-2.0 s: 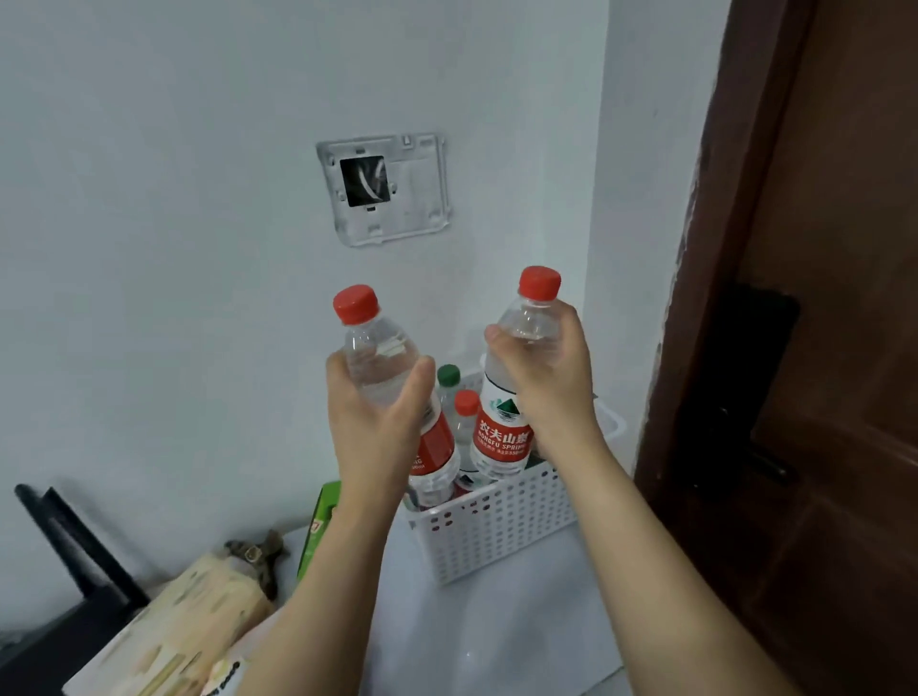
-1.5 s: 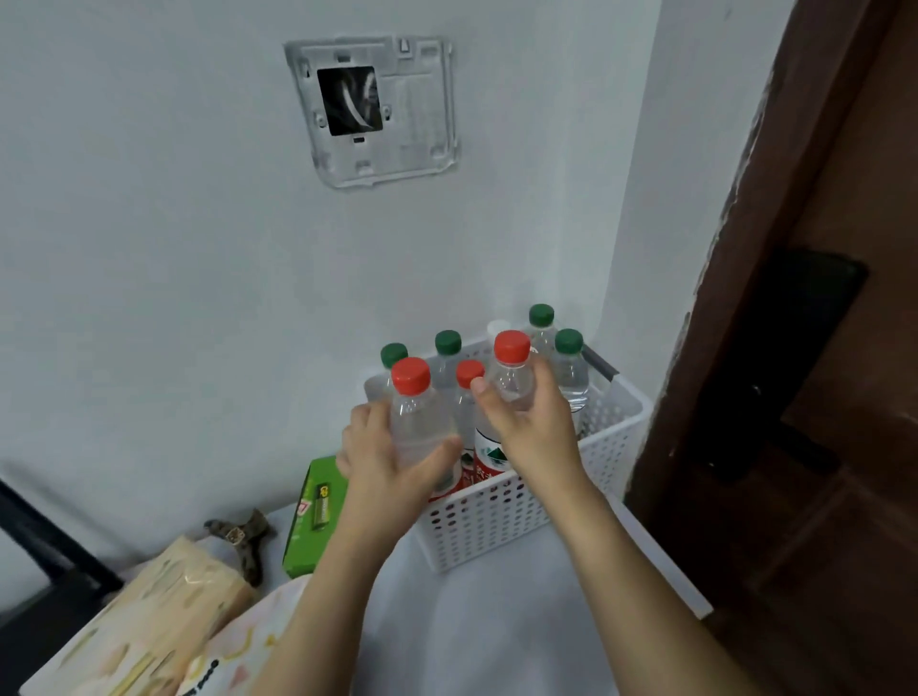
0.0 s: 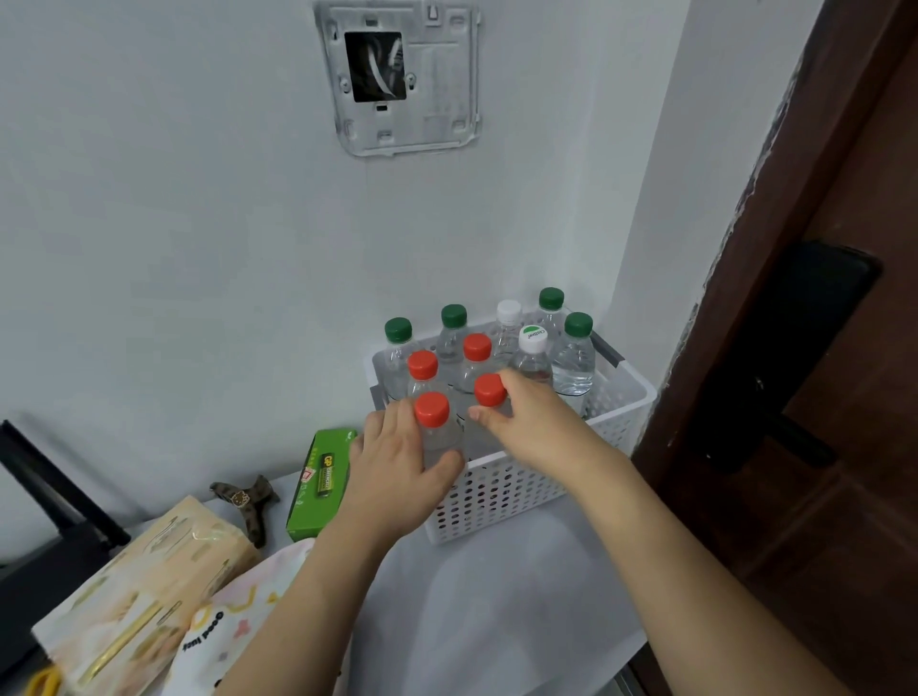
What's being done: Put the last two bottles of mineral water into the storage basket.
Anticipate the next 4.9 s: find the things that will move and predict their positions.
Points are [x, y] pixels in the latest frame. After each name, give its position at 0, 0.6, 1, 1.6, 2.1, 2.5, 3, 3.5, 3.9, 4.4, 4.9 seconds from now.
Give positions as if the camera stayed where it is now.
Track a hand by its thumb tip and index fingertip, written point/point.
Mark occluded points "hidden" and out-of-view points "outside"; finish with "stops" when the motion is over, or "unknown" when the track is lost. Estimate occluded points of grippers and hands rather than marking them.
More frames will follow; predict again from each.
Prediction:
red-capped water bottle: [439, 448] [468, 524] [516, 652] hidden hidden hidden hidden hidden hidden hidden hidden
left hand: [454, 449]/[430, 424] [510, 398]/[475, 357] outside unknown
right hand: [468, 406]/[484, 401] [605, 410]/[624, 348] outside unknown

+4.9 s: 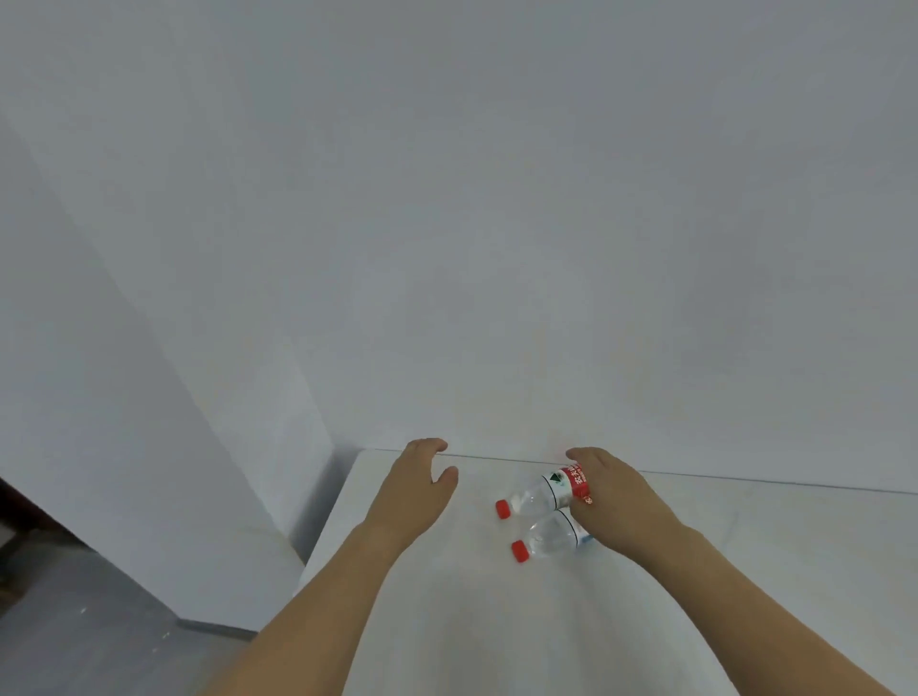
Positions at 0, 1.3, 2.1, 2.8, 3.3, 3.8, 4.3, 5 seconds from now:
red-capped water bottle: [545, 492] [534, 472] [96, 610] outside outside outside outside outside
red-capped water bottle: [554, 535] [597, 502] [250, 539] outside outside outside outside outside
left hand: [452, 466]/[446, 441] [508, 470]/[500, 483] [92, 508]/[59, 526] outside outside outside outside outside
right hand: [575, 494]/[567, 450] [575, 517]/[571, 478] [222, 471]/[244, 445] outside outside outside outside outside

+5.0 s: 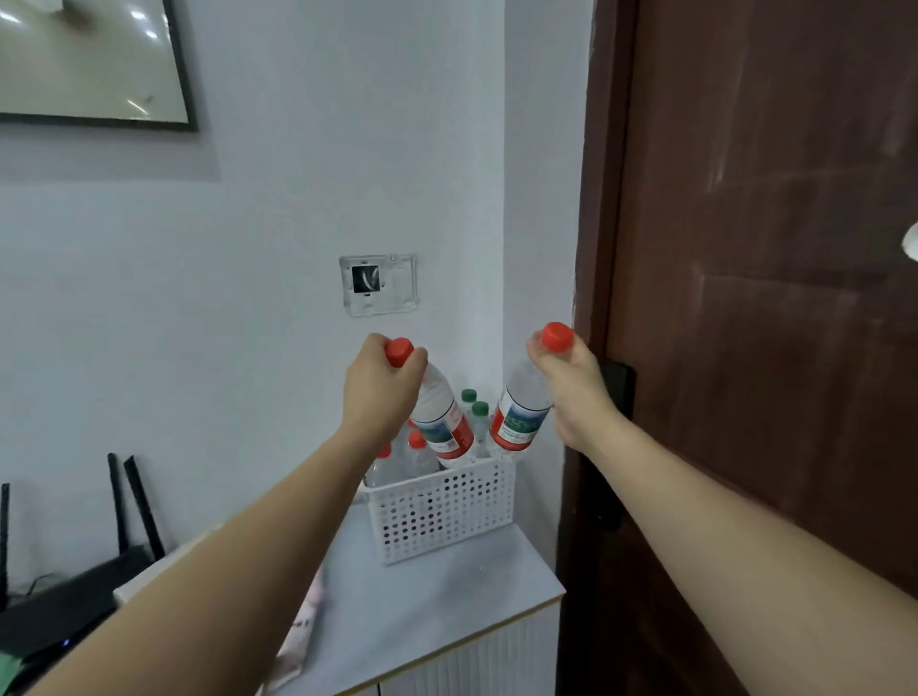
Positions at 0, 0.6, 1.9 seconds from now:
red-capped water bottle: [436, 408] [445, 418] [459, 451]
red-capped water bottle: [526, 396] [490, 405] [491, 448]
left hand: [420, 347]/[407, 354] [447, 372]/[434, 376] [463, 436]/[454, 432]
right hand: [526, 340]/[531, 336] [480, 363]/[484, 359] [478, 443]/[484, 430]

